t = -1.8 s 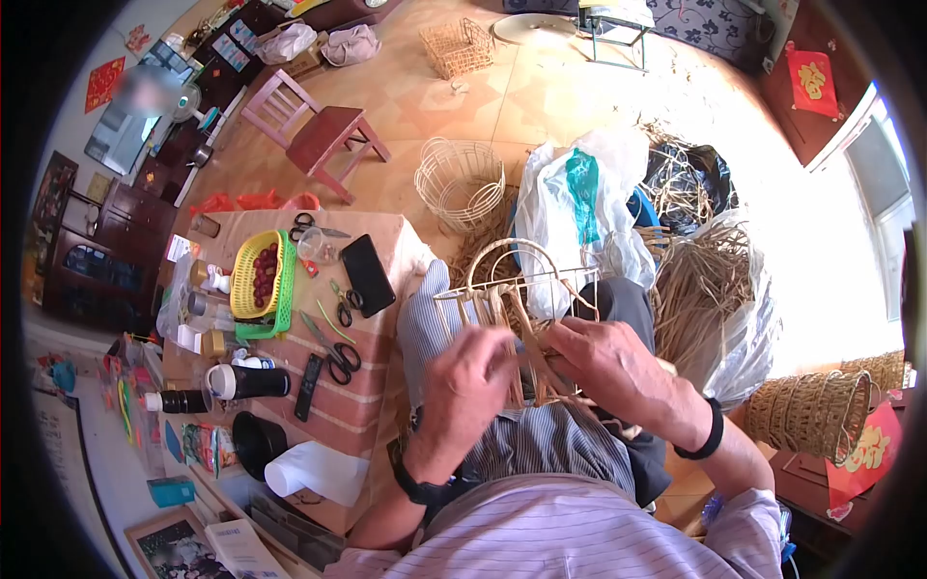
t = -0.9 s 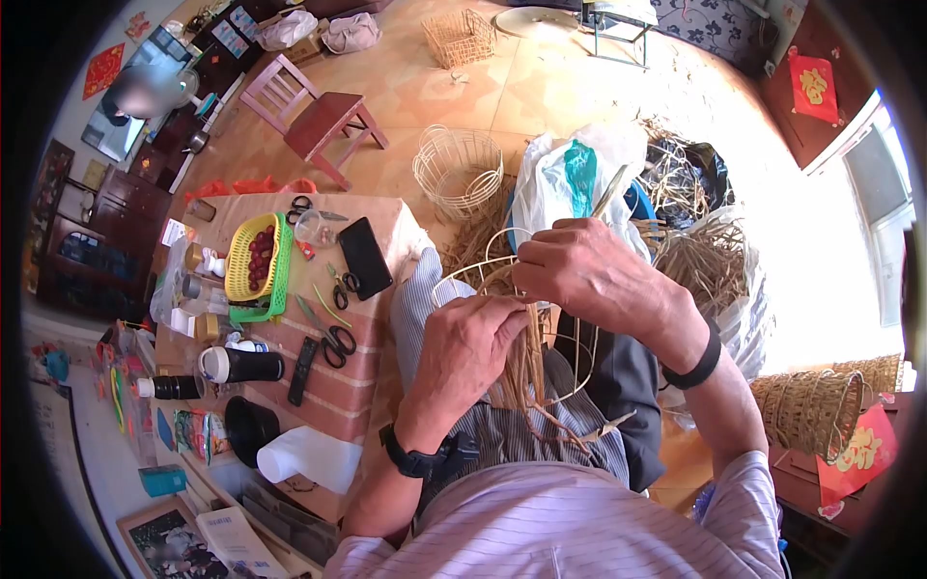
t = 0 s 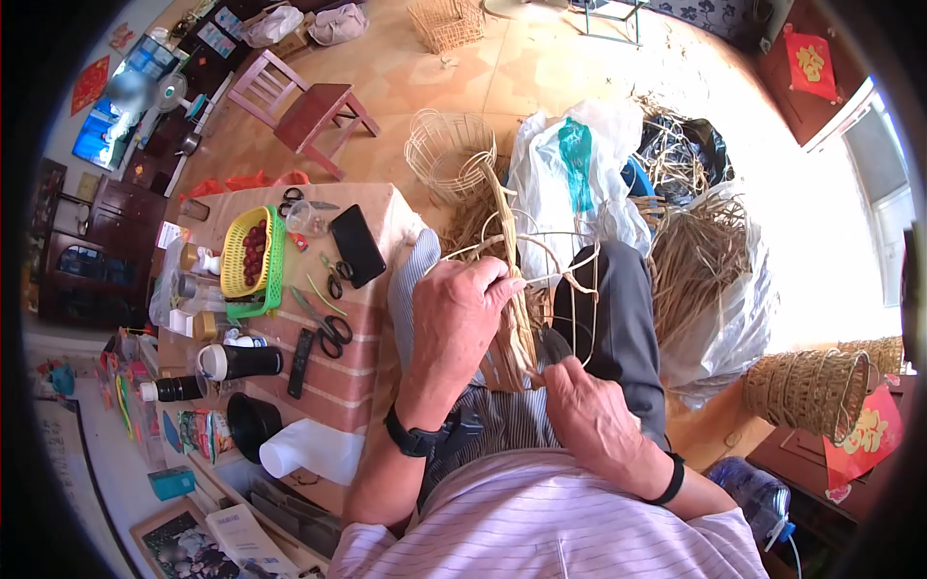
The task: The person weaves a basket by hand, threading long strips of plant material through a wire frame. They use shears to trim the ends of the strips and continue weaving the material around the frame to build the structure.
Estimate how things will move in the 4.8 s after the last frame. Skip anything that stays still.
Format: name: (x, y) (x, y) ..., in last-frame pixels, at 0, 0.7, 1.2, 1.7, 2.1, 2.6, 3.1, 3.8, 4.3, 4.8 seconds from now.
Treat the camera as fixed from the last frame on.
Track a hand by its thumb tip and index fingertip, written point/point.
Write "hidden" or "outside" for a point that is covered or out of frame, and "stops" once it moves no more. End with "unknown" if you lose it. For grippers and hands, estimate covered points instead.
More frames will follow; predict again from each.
long dried plant strips: (503, 217) (522, 243) (547, 319) (513, 259) (494, 269) (491, 269) (524, 267) (550, 250) (531, 289) (532, 287)
left hand: (520, 283)/(500, 277) (521, 282)/(509, 279) (524, 293)/(512, 283) (510, 291)/(490, 281) (516, 291)/(497, 286) (517, 295)/(503, 285) (518, 298)/(508, 287) (519, 304)/(512, 290) (522, 302)/(500, 287) (531, 307)/(507, 277)
right hand: (550, 395)/(553, 387) (526, 178)/(539, 217) (533, 295)/(528, 242) (486, 268)/(509, 253) (487, 268)/(485, 249) (492, 288)/(488, 265) (517, 294)/(484, 288) (584, 184)/(600, 157) (516, 288)/(524, 302) (499, 280)/(513, 290)

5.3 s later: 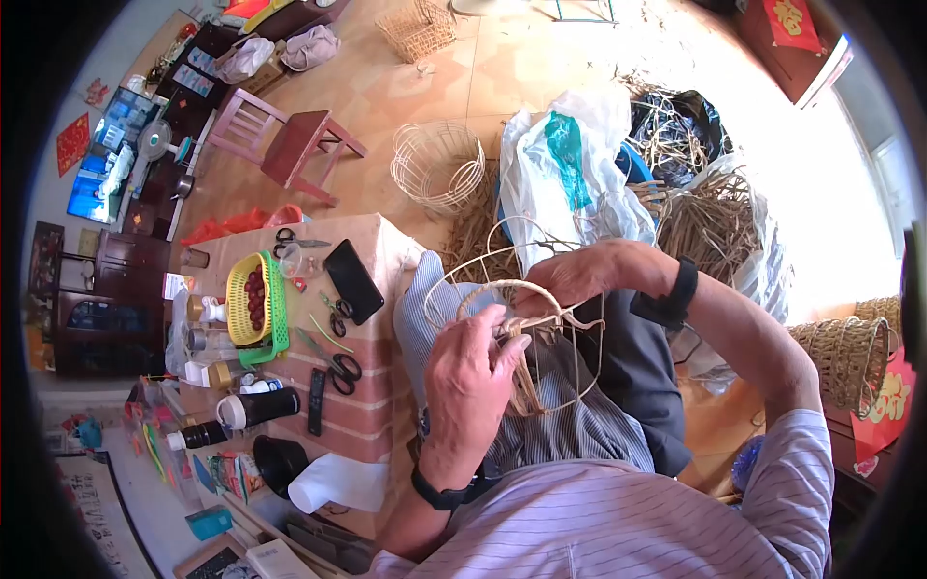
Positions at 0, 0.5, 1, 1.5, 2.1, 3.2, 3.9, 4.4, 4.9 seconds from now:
wire basket frame with woven strips: (521, 321) (521, 328) (522, 322) (519, 323) (523, 322) (510, 341) (512, 340) (516, 335) (517, 329)
long dried plant strips: (533, 318) (526, 300) (528, 304) (522, 303) (541, 319) (521, 354) (529, 358) (533, 349) (531, 345)
left hand: (522, 343)/(502, 320) (511, 335)/(494, 310) (512, 336)/(492, 311) (510, 334)/(495, 311) (514, 331)/(510, 313) (514, 324)/(511, 316) (509, 319)/(512, 319) (511, 321)/(508, 319) (509, 329)/(508, 315)
right hand: (518, 321)/(524, 321) (530, 287)/(532, 277) (516, 312)/(514, 306) (534, 301)/(517, 290) (525, 301)/(522, 295) (532, 363)/(535, 344) (537, 414)/(539, 404) (538, 367)/(545, 340) (536, 367)/(545, 361)

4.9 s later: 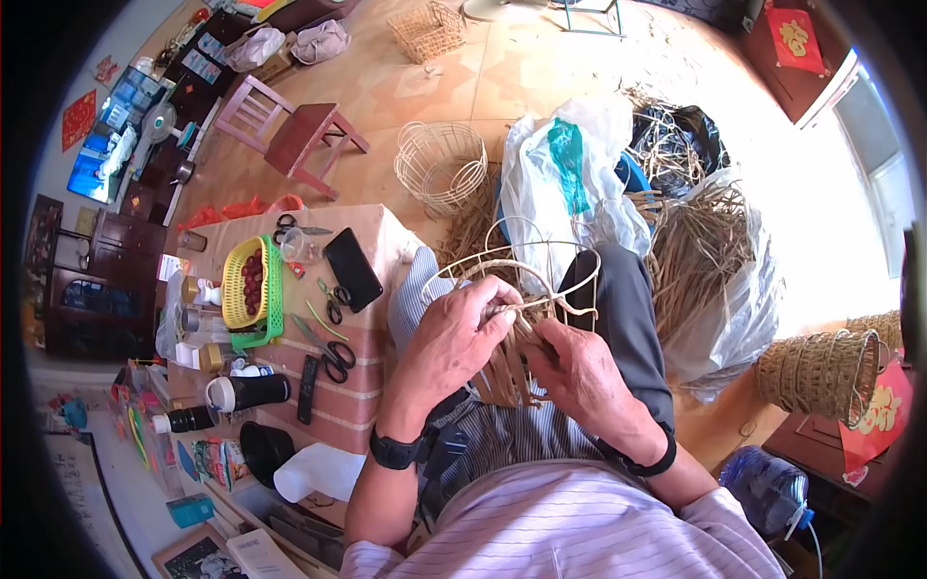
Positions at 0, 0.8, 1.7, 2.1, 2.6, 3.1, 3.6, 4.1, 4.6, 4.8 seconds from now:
wire basket frame with woven strips: (517, 316) (519, 321) (532, 316) (522, 316) (513, 320) (515, 326) (539, 326) (544, 319) (525, 313) (521, 311)
long dried plant strips: (530, 333) (576, 337) (557, 333) (554, 330) (556, 285) (540, 310) (520, 313) (532, 288) (560, 318) (557, 323)
right hand: (534, 355)/(543, 350) (636, 352)/(640, 377) (552, 363)/(565, 355) (588, 333)/(572, 371) (572, 273)/(558, 283) (518, 284)/(510, 264) (523, 310)/(509, 298) (551, 281)/(520, 280) (614, 220)/(638, 218) (584, 348)/(601, 344)

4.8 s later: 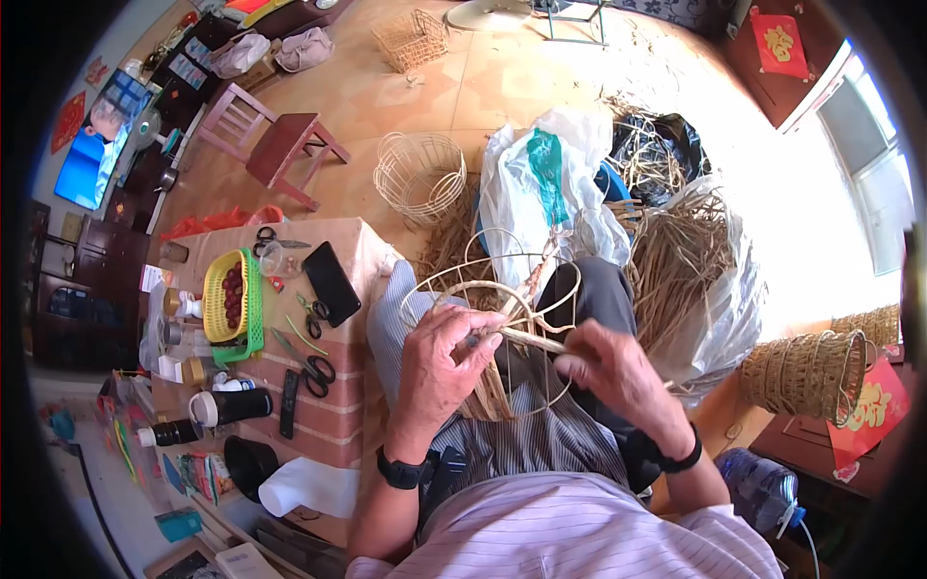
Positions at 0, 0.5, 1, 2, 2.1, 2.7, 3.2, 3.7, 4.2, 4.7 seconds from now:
long dried plant strips: (533, 339) (548, 329) (537, 277) (529, 182) (531, 179) (439, 263) (430, 288) (430, 298) (419, 306) (404, 306)
left hand: (496, 338)/(498, 319) (500, 322)/(491, 313) (498, 316)/(487, 309) (499, 318)/(493, 312) (501, 318)/(493, 311) (499, 327)/(484, 306) (494, 325)/(492, 310) (500, 326)/(499, 313) (502, 333)/(490, 321) (493, 326)/(493, 317)
right hand: (561, 363)/(579, 358) (593, 350)/(553, 366) (548, 338)/(524, 349) (510, 300)/(525, 287) (507, 302)/(525, 283) (484, 293)/(489, 277) (501, 299)/(507, 291) (518, 368)/(521, 337) (517, 371)/(523, 338) (506, 350)/(517, 331)

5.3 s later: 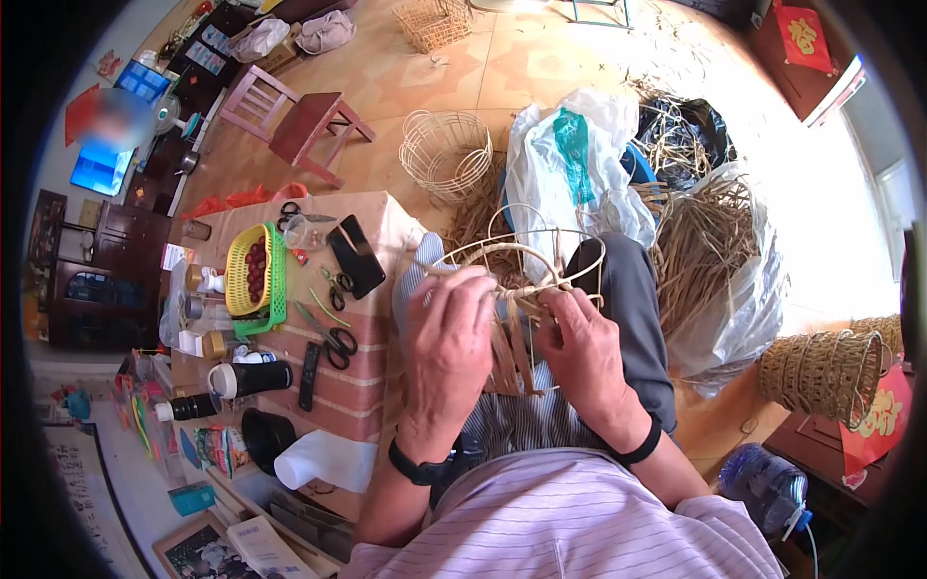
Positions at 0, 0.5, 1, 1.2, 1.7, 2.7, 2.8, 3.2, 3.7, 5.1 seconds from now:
long dried plant strips: (427, 269) (536, 307) (544, 331) (544, 337) (533, 336) (539, 311) (538, 311) (545, 336) (546, 343) (535, 331)
left hand: (492, 300)/(492, 284) (523, 299)/(523, 287) (525, 286)/(519, 285) (522, 278)/(516, 276) (522, 266)/(515, 263) (516, 216)/(506, 216) (516, 216)/(506, 216) (517, 221)/(508, 222) stops
right hand: (547, 321)/(543, 300) (549, 322)/(549, 322) (560, 383)/(566, 371) (561, 380)/(551, 366) (538, 399)/(546, 379) (566, 386)/(565, 377) (562, 389)/(562, 384) (559, 377)/(565, 380) (570, 371)/(579, 374) (540, 394)/(539, 403)

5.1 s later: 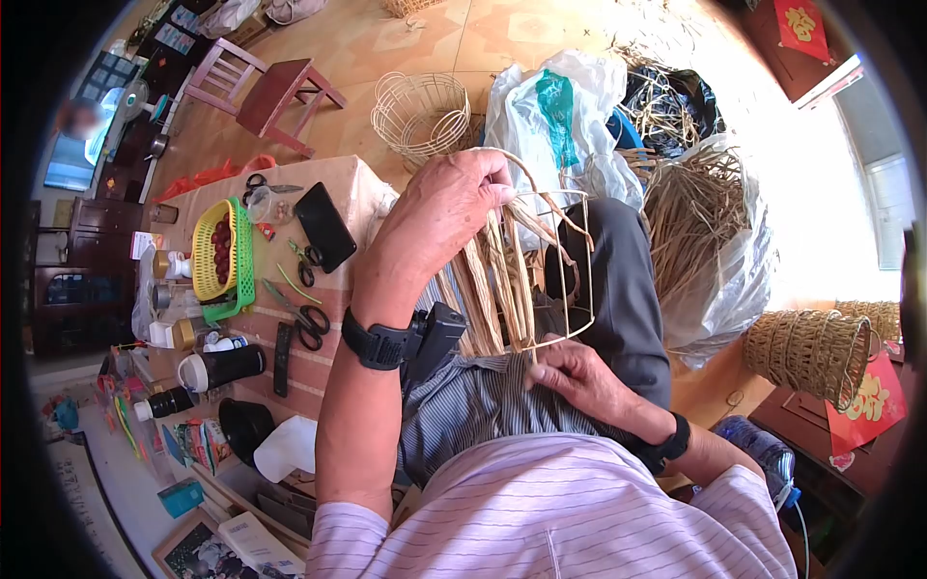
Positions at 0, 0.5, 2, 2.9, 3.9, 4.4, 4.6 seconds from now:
wire basket frame with woven strips: (516, 269) (516, 277) (526, 293) (520, 280) (527, 273) (515, 271) (514, 273)
long dried plant strips: (524, 304) (530, 319) (535, 310) (530, 297) (527, 318) (528, 325) (529, 327)
left hand: (503, 189)/(494, 190) (506, 196)/(495, 198) (522, 257)/(516, 243) (519, 278)/(503, 268) (515, 277)/(506, 273) stops
right hand: (531, 374)/(529, 382) (539, 426)/(554, 424) (523, 232)/(542, 238) (525, 260)/(501, 253) (505, 279)/(503, 279) (537, 304)/(552, 282) (539, 317)/(550, 291)

